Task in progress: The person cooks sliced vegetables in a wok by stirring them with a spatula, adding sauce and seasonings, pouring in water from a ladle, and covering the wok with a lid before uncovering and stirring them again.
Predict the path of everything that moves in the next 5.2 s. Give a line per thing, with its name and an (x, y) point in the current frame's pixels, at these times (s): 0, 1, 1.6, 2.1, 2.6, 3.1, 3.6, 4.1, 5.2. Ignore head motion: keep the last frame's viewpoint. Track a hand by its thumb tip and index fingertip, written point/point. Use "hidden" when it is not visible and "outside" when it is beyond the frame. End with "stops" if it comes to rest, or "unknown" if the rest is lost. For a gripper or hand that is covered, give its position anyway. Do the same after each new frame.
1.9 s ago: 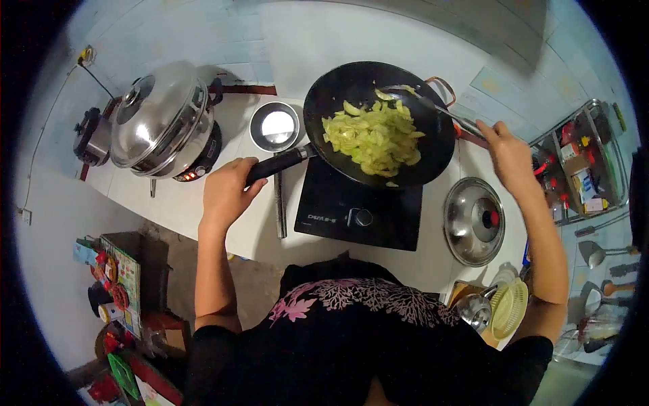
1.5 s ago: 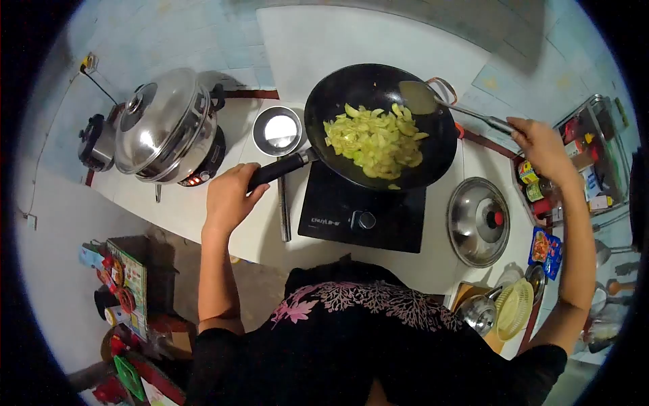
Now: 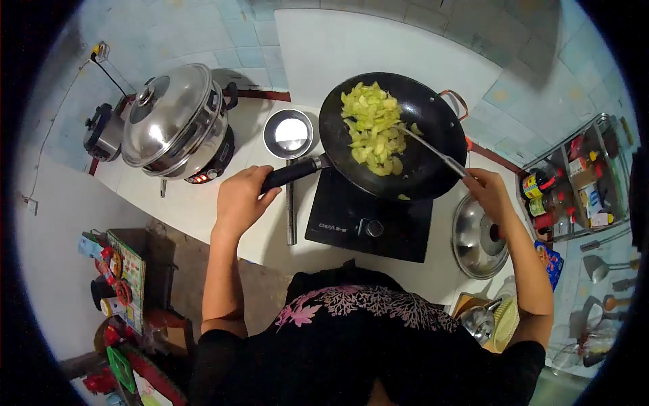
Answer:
metal spatula with long handle: (430, 148) (480, 140) (477, 176) stops
red and yellow seasoning box: (601, 219) (601, 219) (601, 219) (601, 219) (603, 218) (590, 189) (510, 174) (478, 175) (457, 162)
left hand: (276, 189)/(270, 172) (278, 190)/(271, 171) (268, 192)/(272, 172) (339, 165)/(341, 143) (391, 171)/(400, 159) (478, 150)/(488, 138) (498, 160)/(511, 148) (462, 135)/(459, 129) (382, 58)/(386, 46)
right hand: (466, 179)/(465, 178) (519, 171)/(516, 155) (529, 196)/(525, 188) (599, 223)/(595, 231) (597, 220)/(596, 227) (587, 203)/(595, 199) (500, 177)/(513, 157) (473, 186)/(485, 166) (464, 169)/(472, 164)

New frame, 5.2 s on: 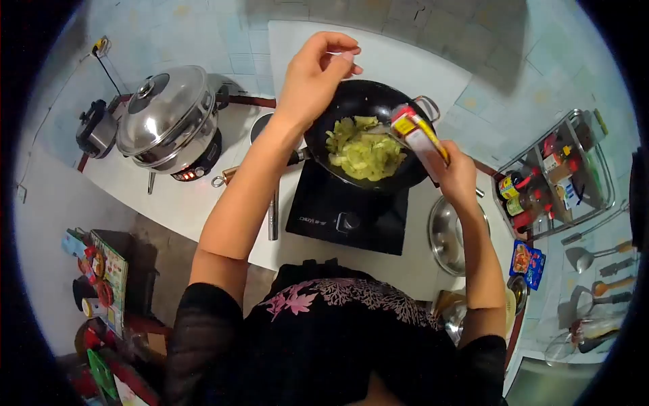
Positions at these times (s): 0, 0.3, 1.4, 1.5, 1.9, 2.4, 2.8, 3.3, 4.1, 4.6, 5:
metal spatula with long handle: (393, 139) (393, 139) (393, 139) (393, 139) (393, 139) (393, 139) (418, 145) (421, 152) (392, 164) (410, 132) (393, 131)
red and yellow seasoning box: (420, 140) (425, 139) (585, 210) (585, 209) (578, 210) stops
steel water ladle with long handle: (274, 183) (274, 183) (274, 183) (274, 183) (274, 183) (274, 183) (274, 183) (274, 183) (274, 183) (274, 183) (273, 149)
left hand: (352, 52)/(357, 45) (330, 63)/(335, 56) (356, 109)/(357, 113) (359, 112)/(360, 115) (360, 116)/(357, 120) (277, 143)/(278, 131) (262, 176)/(256, 161) (262, 176)/(256, 160) (264, 174)/(261, 157) (249, 192)/(244, 188) (276, 209)/(273, 201)
right hand: (430, 152)/(438, 149) (433, 151)/(436, 149) (579, 212)/(580, 215) (580, 211)/(582, 216) (575, 210)/(578, 218) (528, 182)/(525, 179) (459, 178)/(459, 160) (455, 159)/(464, 171) (432, 173)/(441, 181) (440, 158)/(441, 144) (441, 159)/(433, 140)

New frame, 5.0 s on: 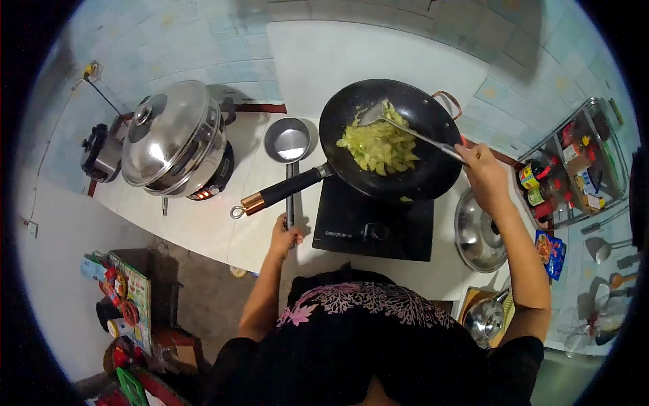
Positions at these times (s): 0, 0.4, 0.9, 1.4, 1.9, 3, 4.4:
metal spatula with long handle: (416, 135) (428, 152) (424, 148) (430, 161) (419, 177) (414, 183) (410, 193)
steel water ladle with long handle: (290, 163) (273, 141) (281, 113) (292, 98) (302, 88) (421, 93) (398, 137)
left hand: (299, 225)/(295, 216) (253, 208)/(255, 199) (237, 197)/(236, 173) (242, 182)/(239, 154) (248, 166)/(248, 139) (362, 140)/(366, 112) (298, 199)/(311, 166)
right hand: (471, 168)/(462, 149) (489, 180)/(477, 159) (473, 185)/(466, 166) (478, 214)/(475, 194) (469, 229)/(467, 210) (464, 232)/(464, 215) (453, 237)/(455, 219)

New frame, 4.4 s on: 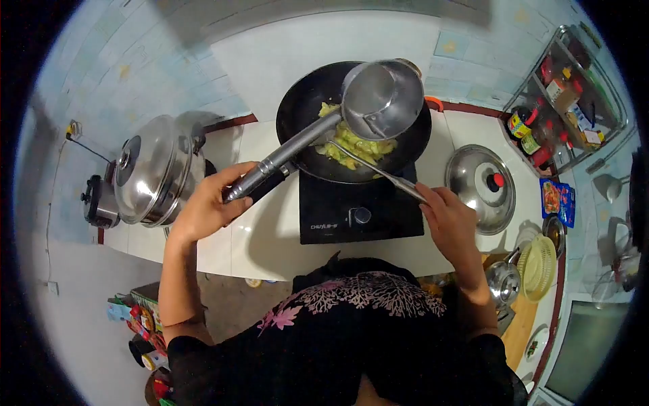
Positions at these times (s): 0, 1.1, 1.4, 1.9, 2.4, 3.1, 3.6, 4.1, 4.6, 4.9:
metal spatula with long handle: (375, 170) (369, 122) (374, 124) (395, 132) (437, 138) (425, 149) (434, 139) (444, 126) (423, 126) (403, 127)
steel water ladle with long handle: (337, 118) (242, 152) (257, 163) (267, 168) (271, 172) stops
left hand: (249, 203)/(255, 169) (232, 215)/(234, 206) (260, 221)/(260, 218) (275, 223)/(274, 213) (284, 235)/(275, 224) (204, 218)/(204, 211) (191, 212)/(187, 201) (199, 234)/(192, 222) (201, 233)/(195, 223) (195, 230)/(190, 219)
right hand: (427, 206)/(423, 186) (426, 156)/(415, 138) (430, 154)/(418, 137) (462, 164)/(452, 146) (506, 169)/(496, 148) (493, 168)/(482, 151) (499, 160)/(489, 142) (503, 145)/(491, 127) (490, 139)/(477, 121) (464, 143)/(452, 124)

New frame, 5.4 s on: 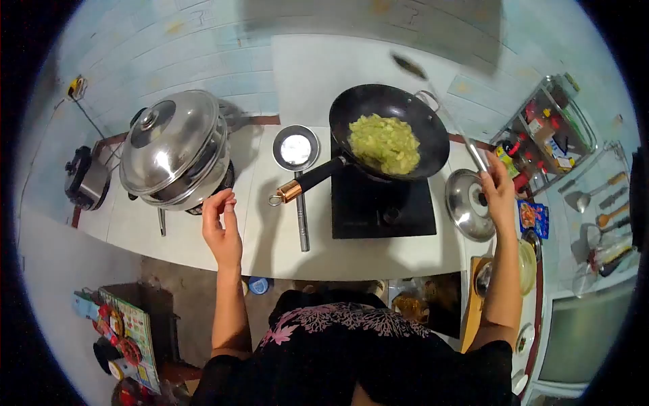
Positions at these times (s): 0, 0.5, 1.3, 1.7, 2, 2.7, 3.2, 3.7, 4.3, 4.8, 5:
metal spatula with long handle: (447, 114) (451, 127) (433, 149) (425, 177) (417, 177) (438, 186) (448, 188) (442, 184) stops
steel water ladle with long handle: (298, 173) (298, 173) (297, 169) (278, 141) (293, 100) (388, 117) (390, 104) (400, 103) (405, 106) (417, 114) (420, 120)
left hand: (230, 204)/(230, 193) (226, 211)/(228, 202) (301, 226)/(296, 217) (263, 203)/(265, 196) (244, 177)/(253, 163) (320, 161)/(335, 134) (335, 155)/(343, 132) (345, 153)/(353, 130) (351, 154)/(359, 131) (351, 154)/(369, 126) (349, 157)/(371, 129)
right hand: (480, 174)/(486, 152) (466, 193)/(469, 194) (451, 207)/(438, 209) (445, 212)/(427, 216) (441, 203)/(422, 206) (455, 206)/(438, 209) (468, 212)/(447, 210) (455, 213)/(442, 209) (442, 229)/(447, 225) (452, 230)/(462, 218) (454, 229)/(463, 218)

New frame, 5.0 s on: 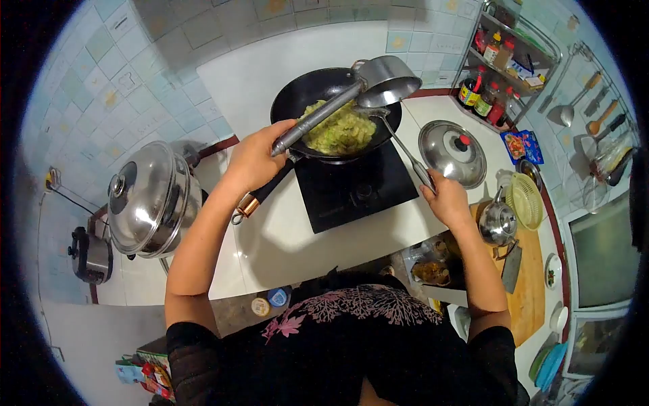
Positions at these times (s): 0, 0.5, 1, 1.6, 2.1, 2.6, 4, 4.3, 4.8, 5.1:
metal spatula with long handle: (399, 142) (400, 136) (380, 123) (353, 119) (346, 125) (366, 131) (407, 107) (399, 105) (373, 98) (376, 93)
steel water ladle with long handle: (354, 91) (323, 82) (224, 122) (249, 180) (257, 182) (259, 184) (264, 178) stops
left hand: (282, 157)/(293, 122) (265, 161)/(268, 130) (225, 183)/(225, 173) (261, 228)/(260, 221) (278, 233)/(272, 225) (284, 239)/(271, 230) (222, 214)/(228, 203) (230, 207)/(235, 199) stops
right hand: (424, 187)/(431, 173) (423, 182)/(426, 163) (404, 154)/(402, 136) (376, 146)/(377, 131) (387, 149)/(380, 129) (416, 156)/(405, 136) (457, 115)/(442, 99) (443, 109)/(429, 96) (424, 101)/(407, 89) (421, 99)/(404, 87)

